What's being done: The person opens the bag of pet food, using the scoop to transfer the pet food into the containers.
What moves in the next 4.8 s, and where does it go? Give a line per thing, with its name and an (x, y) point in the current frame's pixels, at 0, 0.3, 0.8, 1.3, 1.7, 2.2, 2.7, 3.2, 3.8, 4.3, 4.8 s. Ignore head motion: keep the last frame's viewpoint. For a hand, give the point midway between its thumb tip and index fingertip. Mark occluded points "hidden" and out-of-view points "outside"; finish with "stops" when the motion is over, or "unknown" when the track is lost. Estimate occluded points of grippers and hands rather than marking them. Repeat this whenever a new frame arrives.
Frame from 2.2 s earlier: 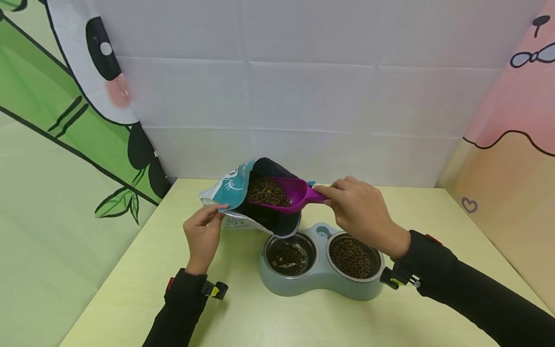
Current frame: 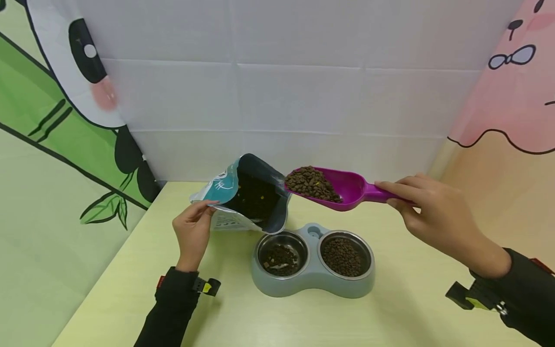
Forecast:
teal and white pet food bag: (242, 197) (243, 197) (244, 196) (250, 191) (250, 190) (256, 184) (255, 184) (251, 189) (246, 195) stops
purple plastic scoop: (337, 189) (348, 192) (352, 212) (334, 220) (328, 226) (329, 217) (327, 213) (327, 219) (326, 226) (330, 226) (355, 225)
left hand: (208, 203) (208, 203) (209, 202) (215, 197) (215, 198) (222, 192) (222, 193) (217, 196) (209, 202) stops
right hand: (376, 195) (387, 200) (384, 215) (360, 215) (349, 218) (344, 206) (343, 201) (343, 207) (345, 215) (355, 219) (381, 219)

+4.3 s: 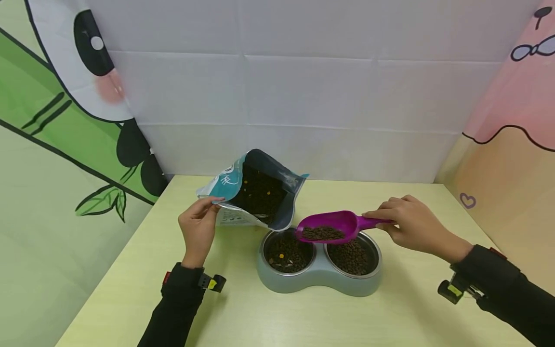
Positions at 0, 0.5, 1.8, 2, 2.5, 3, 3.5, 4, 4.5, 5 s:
teal and white pet food bag: (251, 193) (250, 193) (249, 192) (249, 192) (250, 192) (249, 192) (250, 193) (237, 202) stops
purple plastic scoop: (336, 227) (363, 228) (380, 237) (381, 236) (384, 232) (373, 211) (344, 186) (297, 200) (283, 201) (270, 206)
left hand: (213, 200) (214, 199) (213, 200) (213, 200) (214, 200) (214, 200) (215, 201) (201, 210) stops
right hand: (363, 221) (392, 222) (402, 226) (401, 227) (406, 218) (405, 202) (384, 180) (334, 191) (318, 190) (298, 192)

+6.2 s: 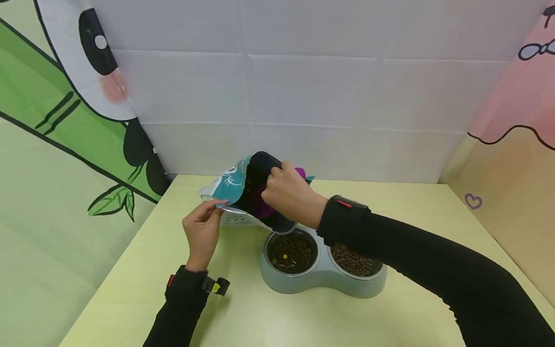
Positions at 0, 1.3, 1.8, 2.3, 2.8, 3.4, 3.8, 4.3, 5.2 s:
purple plastic scoop: hidden (259, 211) (255, 209) (257, 208) (260, 205) (263, 201) (270, 198) (276, 200) (304, 199)

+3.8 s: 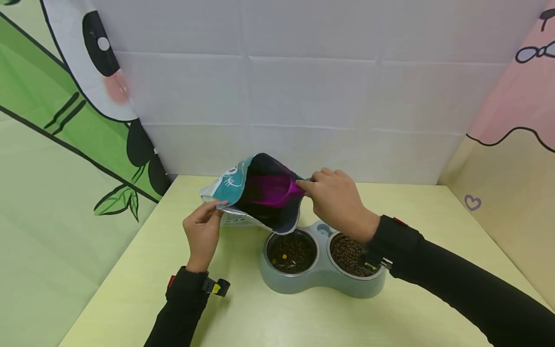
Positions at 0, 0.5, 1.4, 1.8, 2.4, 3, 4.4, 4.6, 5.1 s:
purple plastic scoop: (277, 191) (284, 191) (311, 189) (336, 187) (358, 207) (355, 226) (323, 234) (320, 232) (316, 224)
right hand: (295, 188) (306, 193) (345, 192) (377, 193) (401, 212) (392, 225) (341, 223) (337, 221) (335, 213)

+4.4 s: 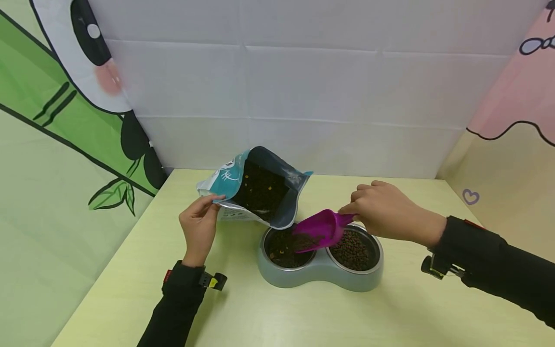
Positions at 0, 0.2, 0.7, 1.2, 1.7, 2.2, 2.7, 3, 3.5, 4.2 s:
teal and white pet food bag: (251, 189) (251, 189) (251, 189) (251, 189) (256, 186) (259, 186) (258, 180) (253, 173) (248, 163) (245, 157)
purple plastic scoop: (322, 229) (319, 227) (315, 220) (314, 222) (339, 201) (370, 185) (385, 185) (390, 184) (392, 189) (385, 205)
left hand: (213, 198) (214, 197) (214, 198) (215, 197) (220, 195) (222, 193) (217, 180) (211, 167) (204, 147) (199, 135)
right hand: (340, 218) (336, 217) (334, 209) (334, 210) (364, 192) (399, 180) (415, 193) (420, 198) (413, 209) (401, 220)

